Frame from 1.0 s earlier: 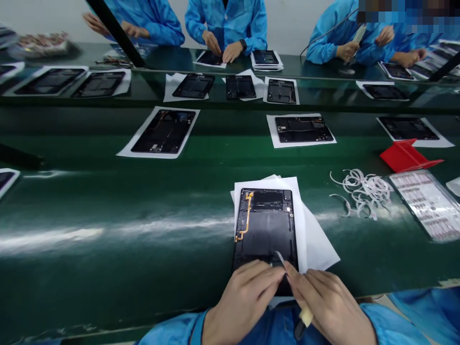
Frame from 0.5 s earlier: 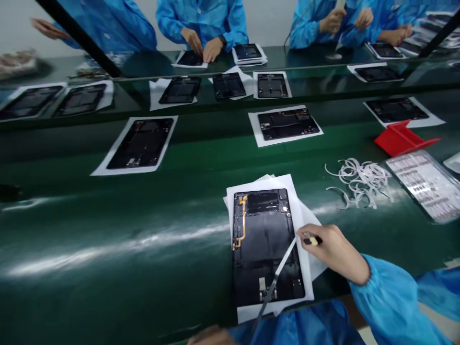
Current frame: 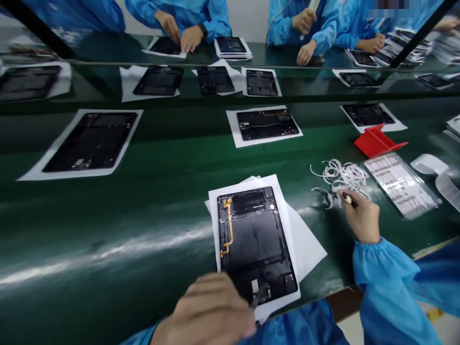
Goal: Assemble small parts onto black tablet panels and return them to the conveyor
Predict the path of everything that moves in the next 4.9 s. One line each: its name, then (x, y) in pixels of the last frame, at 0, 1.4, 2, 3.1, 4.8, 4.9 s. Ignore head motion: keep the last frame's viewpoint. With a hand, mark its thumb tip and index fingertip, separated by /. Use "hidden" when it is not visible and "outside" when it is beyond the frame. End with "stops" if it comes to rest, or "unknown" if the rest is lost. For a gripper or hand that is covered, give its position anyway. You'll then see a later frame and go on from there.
black tablet panel on white paper: (255, 246) (255, 246) (255, 246) (252, 240) (186, 125) (186, 125)
black tablet panel on white paper: (267, 124) (267, 124) (267, 124) (232, 124) (258, 251) (258, 251)
black tweezers with cream band: (348, 198) (295, 300) (293, 254) (293, 257) (302, 209) (300, 210)
left hand: (248, 316)/(268, 317) (259, 216)/(256, 212) (234, 191)/(234, 190) (207, 127)/(209, 130) (260, 280)/(267, 283) (263, 238)/(269, 238)
right hand: (343, 197)/(341, 194) (278, 275)/(275, 274) (284, 235)/(278, 241) (282, 254)/(287, 244) (298, 200)/(292, 208) (299, 202)/(291, 213)

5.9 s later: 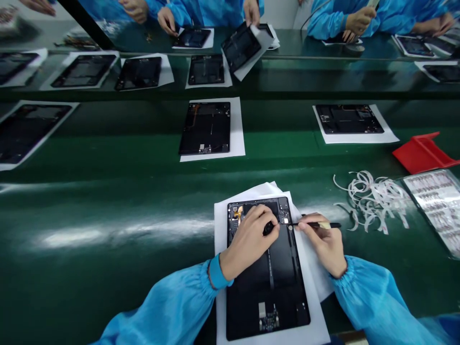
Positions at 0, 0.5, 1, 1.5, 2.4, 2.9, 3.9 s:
black tweezers with cream band: (318, 225) (317, 223) (312, 225) (318, 226) (332, 231) (283, 234) outside
left hand: (275, 225)/(277, 229) (275, 225)/(277, 229) (274, 226)/(276, 229) (275, 225)/(276, 229) (269, 226)/(268, 223) (268, 230)/(269, 222) (253, 335)/(255, 318)
right hand: (302, 224)/(301, 226) (298, 222)/(298, 223) (295, 224)/(294, 226) (299, 226)/(300, 226) (322, 230)/(309, 237) (285, 236)/(277, 239) (272, 337)/(251, 304)

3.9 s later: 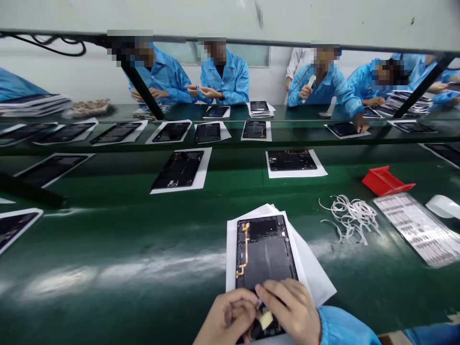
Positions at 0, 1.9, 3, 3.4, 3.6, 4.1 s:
black tweezers with cream band: (265, 321) (360, 231) (293, 287) (299, 331) (289, 290) (321, 288)
left hand: (258, 306)/(259, 311) outside/(267, 341) (272, 239)/(270, 241) (272, 242)/(270, 233) (271, 240)/(270, 234) (228, 187)/(224, 182)
right hand: (272, 305)/(256, 290) (356, 230)/(359, 234) (301, 280)/(284, 267) (296, 305)/(279, 293) (295, 275)/(273, 262) (316, 284)/(309, 278)

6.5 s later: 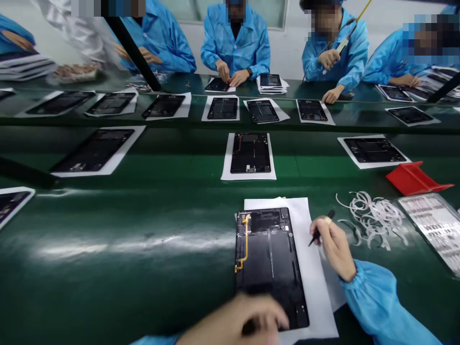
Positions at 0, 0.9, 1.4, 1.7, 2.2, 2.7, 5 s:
black tweezers with cream band: (322, 228) (314, 233) (310, 231) (311, 231) (316, 231) (322, 233) (387, 235)
right hand: (317, 220)/(311, 231) (298, 232)/(297, 233) (293, 231)/(293, 232) (295, 231)/(295, 232) (301, 230)/(303, 230) (316, 231)/(305, 236) (381, 230)/(384, 224)

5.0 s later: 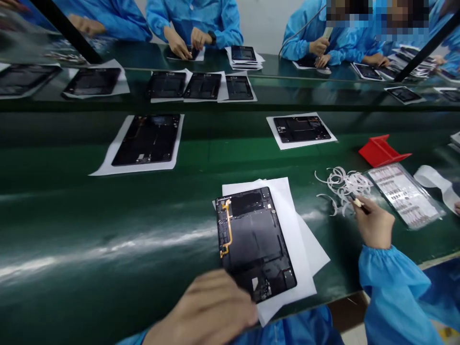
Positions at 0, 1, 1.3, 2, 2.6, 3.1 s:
black tablet panel on white paper: (254, 244) (254, 244) (254, 244) (254, 244) (254, 244) (264, 244)
black tweezers with cream band: (359, 203) (279, 270) (278, 270) (268, 230) (297, 209) (293, 222)
right hand: (354, 199)/(357, 194) (292, 261)/(268, 241) (291, 259)/(269, 240) (275, 227)/(252, 214) (295, 211)/(286, 203) (292, 221)/(288, 219)

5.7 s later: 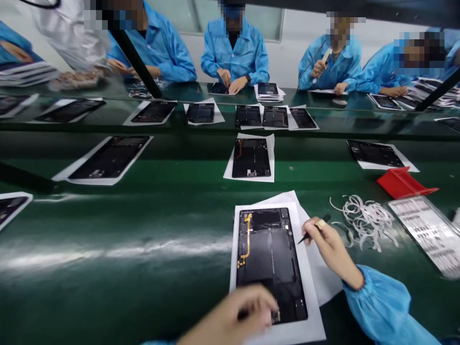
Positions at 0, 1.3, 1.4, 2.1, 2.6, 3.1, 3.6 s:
left hand: (271, 288)/(275, 292) (277, 232)/(279, 234) (277, 232)/(279, 234) (277, 232)/(278, 234) (278, 230)/(278, 232) stops
right hand: (306, 224)/(304, 232) (295, 229)/(296, 230) (293, 230)/(294, 231) (292, 230)/(292, 233) (296, 230)/(297, 233) (298, 232)/(299, 234) (298, 233)/(295, 235)

